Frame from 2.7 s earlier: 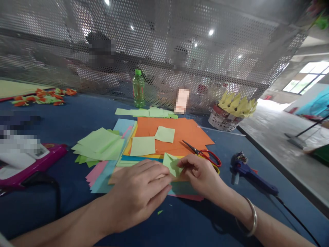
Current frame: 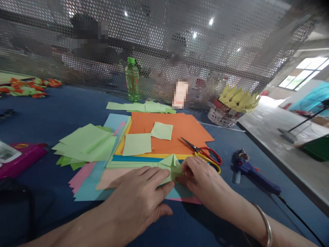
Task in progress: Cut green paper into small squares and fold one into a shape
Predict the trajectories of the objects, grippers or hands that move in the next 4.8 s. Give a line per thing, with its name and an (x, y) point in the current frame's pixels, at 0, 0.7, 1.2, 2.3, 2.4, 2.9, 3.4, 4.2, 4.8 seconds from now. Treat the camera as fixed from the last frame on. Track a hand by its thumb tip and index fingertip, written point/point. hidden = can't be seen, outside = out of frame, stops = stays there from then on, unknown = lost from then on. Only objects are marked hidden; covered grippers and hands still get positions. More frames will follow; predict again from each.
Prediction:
left hand: (171, 210)/(173, 189) (172, 206)/(171, 191) (172, 205)/(172, 190) (170, 193)/(171, 182) (169, 194)/(176, 183) (173, 202)/(175, 186) (172, 203)/(176, 189) (173, 211)/(179, 192) (177, 213)/(181, 190)
right hand: (185, 177)/(187, 176) (186, 175)/(189, 173) (180, 178)/(187, 173) (190, 167)/(181, 156) (190, 169)/(182, 167) (192, 171)/(178, 168) (185, 177)/(180, 180) (186, 175)/(189, 179) (185, 175)/(188, 178)

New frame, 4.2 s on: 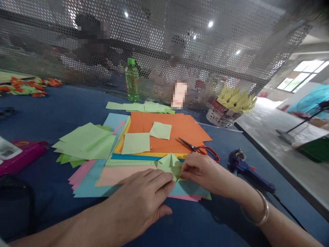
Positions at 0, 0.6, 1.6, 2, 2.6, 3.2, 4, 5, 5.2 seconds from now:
left hand: (170, 207)/(177, 190) (174, 209)/(179, 187) (178, 212)/(178, 190) (177, 212)/(177, 190) (178, 213)/(177, 190) (180, 211)/(180, 186) (183, 215)/(178, 188) (175, 197)/(174, 186) (175, 198)/(181, 179)
right hand: (183, 173)/(186, 177) (183, 174)/(185, 176) (187, 170)/(187, 165) (188, 169)/(187, 167) (187, 173)/(187, 176) (184, 171)/(185, 174) (188, 171)/(188, 171) (189, 161)/(182, 150) (189, 164)/(184, 160)

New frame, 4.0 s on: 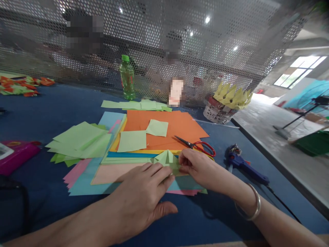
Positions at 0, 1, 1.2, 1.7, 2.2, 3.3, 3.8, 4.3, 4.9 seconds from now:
folded light green paper: (168, 163) (171, 167) (171, 165) (167, 150) (162, 155) (166, 159) stops
left hand: (178, 209)/(174, 183) (171, 192)/(170, 182) (170, 192)/(177, 174) (162, 183)/(178, 170) (165, 186)/(166, 176) (164, 188)/(167, 176) (165, 188)/(168, 176) (168, 189)/(170, 172) (168, 191)/(171, 175)
right hand: (184, 167)/(184, 167) (185, 157)/(178, 146) (185, 160)/(180, 157) (189, 156)/(178, 151) (182, 165)/(169, 159) (180, 169)/(178, 171) (178, 166)/(180, 169) stops

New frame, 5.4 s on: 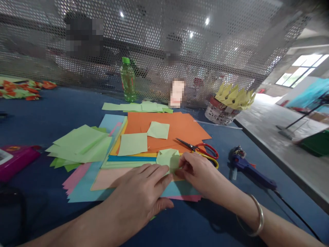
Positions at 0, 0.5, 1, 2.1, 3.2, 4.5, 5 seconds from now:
folded light green paper: (169, 162) (170, 163) (170, 164) (168, 163) (166, 171) stops
left hand: (172, 202)/(173, 180) (175, 204)/(172, 181) (173, 203)/(171, 181) (153, 169)/(163, 158) (155, 176)/(162, 177) (158, 180)/(163, 180) (150, 178)/(160, 183)
right hand: (182, 171)/(183, 169) (182, 172)/(183, 169) (185, 169)/(183, 167) (183, 167)/(177, 174) (186, 178)/(177, 180) (185, 178)/(181, 183) (184, 178)/(175, 175)

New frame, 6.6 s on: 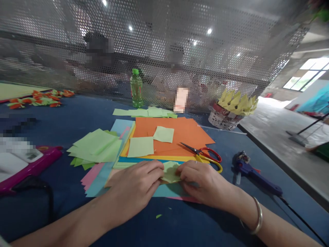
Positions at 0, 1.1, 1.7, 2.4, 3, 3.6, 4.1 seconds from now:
left hand: (158, 177)/(166, 175) (163, 171)/(160, 176) (160, 168)/(163, 163) (161, 171)/(161, 172) (161, 165)/(161, 157) (161, 171)/(170, 178) (159, 174)/(167, 181)
right hand: (187, 181)/(186, 187) (180, 174)/(182, 176) (179, 171)/(179, 164) (181, 170)/(183, 174) (182, 170)/(180, 159) (182, 164)/(182, 157) (176, 192)/(175, 182)

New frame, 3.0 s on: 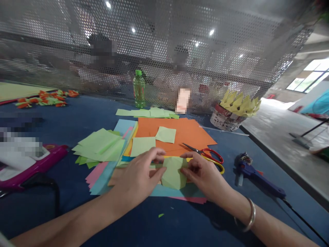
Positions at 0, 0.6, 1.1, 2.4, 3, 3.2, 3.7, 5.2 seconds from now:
folded light green paper: (174, 172) (176, 174) (175, 177) (171, 171) (175, 167) (174, 169) (173, 180) (172, 172)
left hand: (163, 165)/(164, 157) (163, 170)/(172, 178) (161, 174)/(169, 181) (164, 167)/(156, 176) (170, 168)/(167, 166) (170, 164)/(165, 167) (172, 172)/(166, 174) (168, 165)/(166, 165)
right hand: (184, 170)/(182, 160) (185, 164)/(184, 157) (178, 192)/(177, 182) (182, 169)/(188, 177) (185, 159)/(191, 170) (188, 157)/(190, 169) (183, 161)/(193, 175) (183, 166)/(187, 170)

